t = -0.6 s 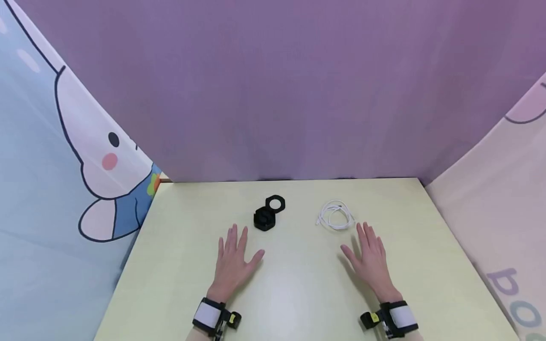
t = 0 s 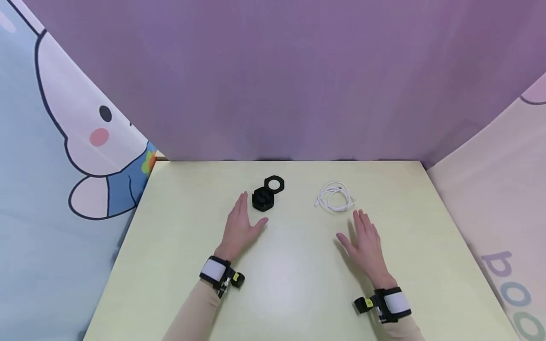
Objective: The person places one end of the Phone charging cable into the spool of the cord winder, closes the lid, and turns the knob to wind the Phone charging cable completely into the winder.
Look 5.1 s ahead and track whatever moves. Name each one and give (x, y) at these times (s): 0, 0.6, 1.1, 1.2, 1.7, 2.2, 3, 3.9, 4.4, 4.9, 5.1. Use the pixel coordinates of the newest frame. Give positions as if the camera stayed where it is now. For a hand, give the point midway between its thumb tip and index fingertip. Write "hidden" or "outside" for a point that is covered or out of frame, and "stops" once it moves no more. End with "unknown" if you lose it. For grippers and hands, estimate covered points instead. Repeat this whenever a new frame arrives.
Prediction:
black cord winder with hinged lid: (264, 198) (264, 198) (265, 196) (265, 197) (268, 201) (276, 209) (288, 219) stops
left hand: (254, 206) (259, 196) (263, 194) (263, 195) (267, 200) (276, 209) (286, 221) stops
right hand: (347, 224) (338, 226) (332, 226) (331, 226) (322, 229) (309, 227) (291, 219) (286, 219) stops

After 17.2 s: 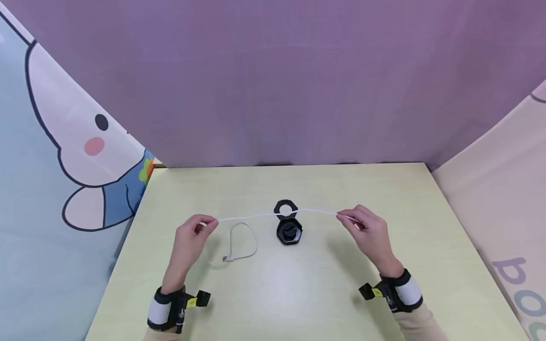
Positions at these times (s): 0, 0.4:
right hand: (338, 218) (317, 221)

